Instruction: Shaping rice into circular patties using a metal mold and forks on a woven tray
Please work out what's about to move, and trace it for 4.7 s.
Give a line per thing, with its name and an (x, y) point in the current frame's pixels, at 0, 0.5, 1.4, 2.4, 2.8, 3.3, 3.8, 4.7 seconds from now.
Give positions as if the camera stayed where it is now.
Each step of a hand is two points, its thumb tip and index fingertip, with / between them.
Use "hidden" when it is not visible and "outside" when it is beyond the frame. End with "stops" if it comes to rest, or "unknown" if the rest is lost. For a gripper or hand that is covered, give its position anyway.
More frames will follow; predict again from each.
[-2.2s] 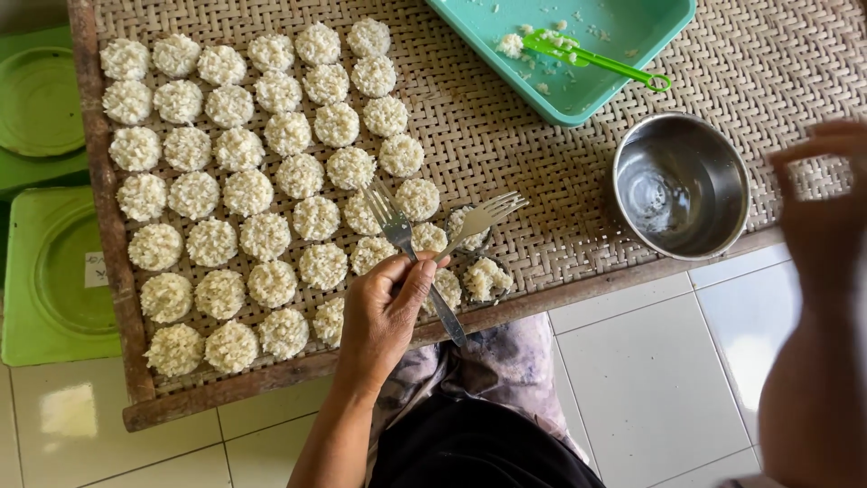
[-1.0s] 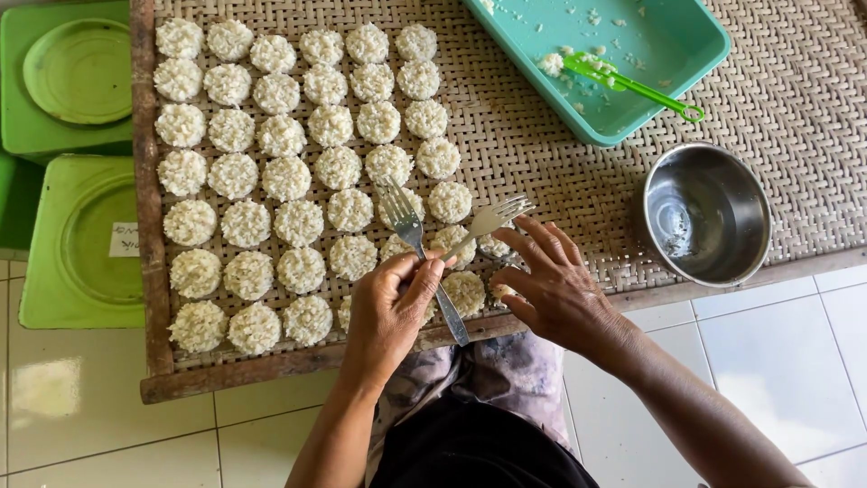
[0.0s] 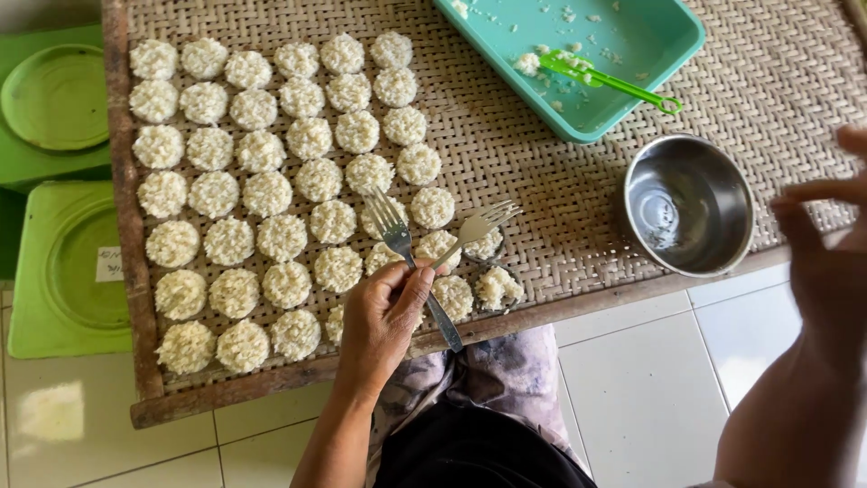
metal fork: (413, 268) (434, 274) (486, 248) (603, 279) (586, 292) (600, 300) (591, 309) (576, 297)
metal fork: (447, 253) (470, 260) (527, 234) (450, 303) (454, 304) (460, 308) (454, 323) (445, 314)
left hand: (431, 277)/(444, 272) (453, 282)/(460, 273) (510, 268)/(510, 266) (444, 319)/(440, 300) (448, 321)/(447, 301) (451, 322)/(451, 304) (447, 336)/(448, 321) (437, 331)/(436, 313)
right hand: (770, 196)/(792, 202) (801, 177)/(811, 189) (561, 321)/(528, 278) (644, 297)/(644, 289) (612, 314)/(610, 307) (634, 323)/(629, 313) (623, 330)/(616, 322) (600, 321)/(598, 318)

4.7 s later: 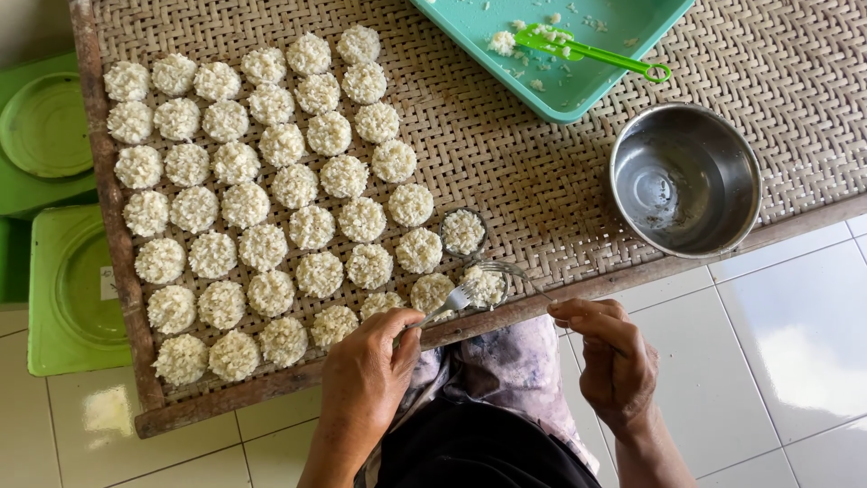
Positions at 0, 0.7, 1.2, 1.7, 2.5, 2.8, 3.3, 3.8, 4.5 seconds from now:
metal fork: (553, 301) (541, 308) (561, 301) (552, 306) (558, 306) (580, 313) (563, 308) (544, 319) (532, 312)
metal fork: (424, 321) (419, 316) (422, 320) (415, 325) (398, 327) (400, 328) (401, 332) (399, 333) (414, 328)
left hand: (416, 339)/(415, 320) (412, 335)/(411, 314) (412, 340)/(412, 320) (404, 340)/(402, 320) (391, 345)/(392, 321) (393, 345)/(393, 324) (393, 349)/(392, 329) (391, 351)/(391, 330) (406, 347)/(407, 328)
right hand: (578, 325)/(574, 323) (574, 331)/(568, 329) (597, 326)/(590, 320) (583, 327)/(577, 319) (596, 315)/(586, 305) (626, 325)/(617, 315) (608, 320)/(600, 312) (588, 338)/(578, 330) (566, 331)/(558, 319)

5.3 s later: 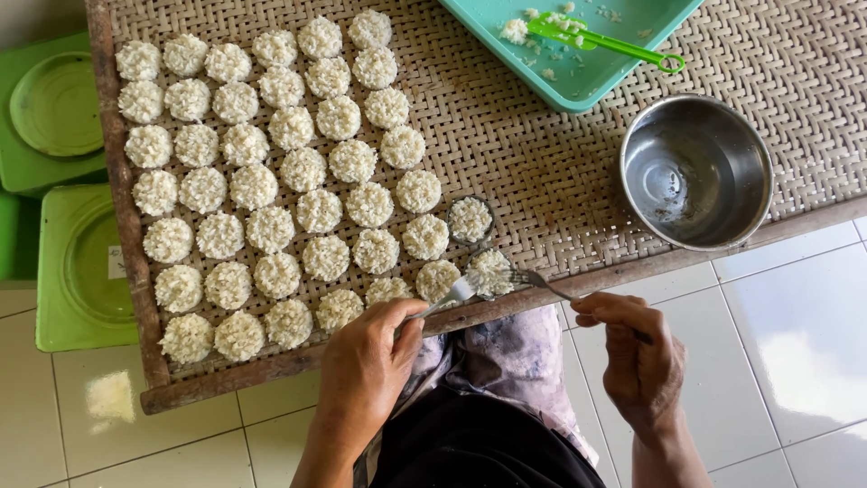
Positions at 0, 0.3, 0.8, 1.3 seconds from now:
metal fork: (569, 298) (560, 281) (588, 273) (658, 10)
metal fork: (423, 313) (424, 302) (427, 300) (474, 57)
left hand: (417, 330)/(417, 310) (417, 320)/(416, 298) (419, 316)/(419, 294) (472, 68)/(473, 60)
right hand: (606, 316)/(597, 309) (592, 299)/(585, 293) (645, 287)/(637, 275) outside

